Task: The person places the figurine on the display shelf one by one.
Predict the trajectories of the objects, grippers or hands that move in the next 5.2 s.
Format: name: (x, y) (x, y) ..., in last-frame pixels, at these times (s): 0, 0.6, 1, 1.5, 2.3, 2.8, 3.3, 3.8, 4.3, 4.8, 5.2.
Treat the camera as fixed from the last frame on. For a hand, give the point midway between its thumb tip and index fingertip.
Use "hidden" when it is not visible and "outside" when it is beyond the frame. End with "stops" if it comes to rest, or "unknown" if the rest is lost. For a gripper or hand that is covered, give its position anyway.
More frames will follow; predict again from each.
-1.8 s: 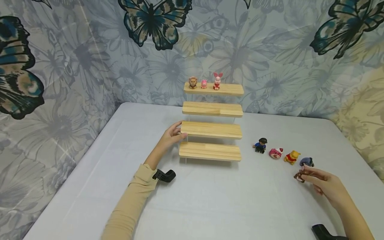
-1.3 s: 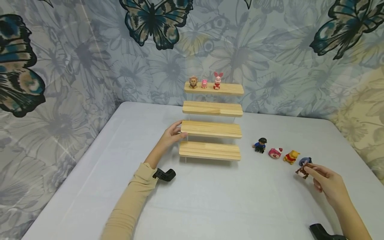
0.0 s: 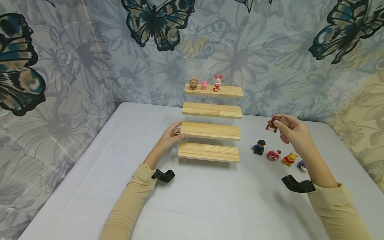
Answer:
brown kangaroo figurine: (272, 125) (254, 96) (243, 88) (234, 87) stops
right hand: (280, 120) (260, 89) (253, 80) (244, 81) (242, 80) (242, 80) (257, 76) (268, 95) (273, 113) (270, 130) (268, 141)

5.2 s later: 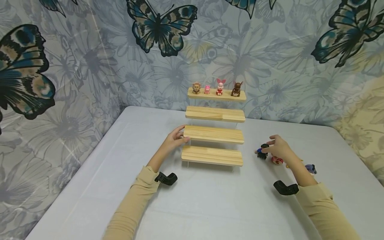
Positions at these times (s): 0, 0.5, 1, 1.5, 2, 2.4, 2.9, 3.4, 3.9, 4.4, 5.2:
toy person in blue top and black hat: (262, 151) (262, 151) (263, 147) (260, 137) (249, 130) (235, 124) (214, 113) (206, 107) (198, 108) stops
right hand: (272, 144) (270, 149) (272, 143) (268, 133) (257, 123) (244, 121) (223, 109) (214, 103) (205, 103) stops

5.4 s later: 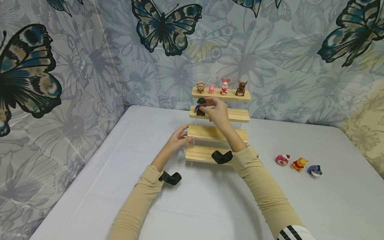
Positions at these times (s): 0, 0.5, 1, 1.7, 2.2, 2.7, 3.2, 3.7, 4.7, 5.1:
right hand: (206, 103) (205, 102) (212, 107) (224, 116) (246, 123) (269, 134) (276, 142) (288, 149) (291, 153) (287, 156)

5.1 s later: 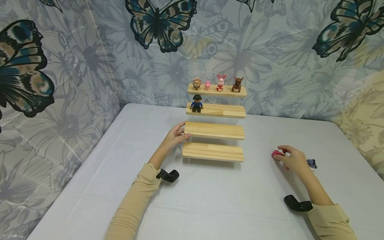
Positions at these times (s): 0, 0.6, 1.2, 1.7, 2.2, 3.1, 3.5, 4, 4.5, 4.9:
pink bear cake roll figurine: (278, 155) (278, 154) (274, 151) (271, 142) (262, 130) (235, 110) (226, 106) (216, 105) (211, 106) (209, 107)
right hand: (283, 151) (282, 152) (281, 149) (277, 140) (272, 129) (242, 106) (233, 101) (223, 101) (218, 101) (216, 102)

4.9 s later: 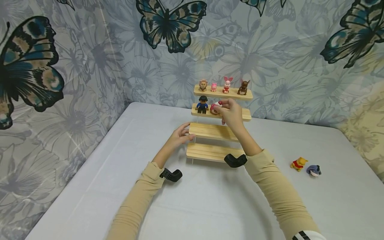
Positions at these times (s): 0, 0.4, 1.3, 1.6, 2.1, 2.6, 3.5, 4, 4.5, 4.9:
right hand: (222, 104) (222, 104) (225, 101) (234, 101) (256, 106) (283, 121) (304, 149) (306, 158) (307, 161) (307, 161)

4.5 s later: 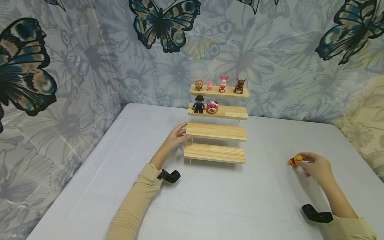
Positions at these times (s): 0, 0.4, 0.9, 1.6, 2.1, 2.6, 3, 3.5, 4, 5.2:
Winnie the Pooh figurine: (295, 161) (296, 161) (288, 147) (253, 117) (233, 108) (229, 107) stops
right hand: (304, 159) (304, 158) (297, 142) (262, 113) (241, 103) (237, 101) (234, 100) (235, 101) (243, 105) (286, 130)

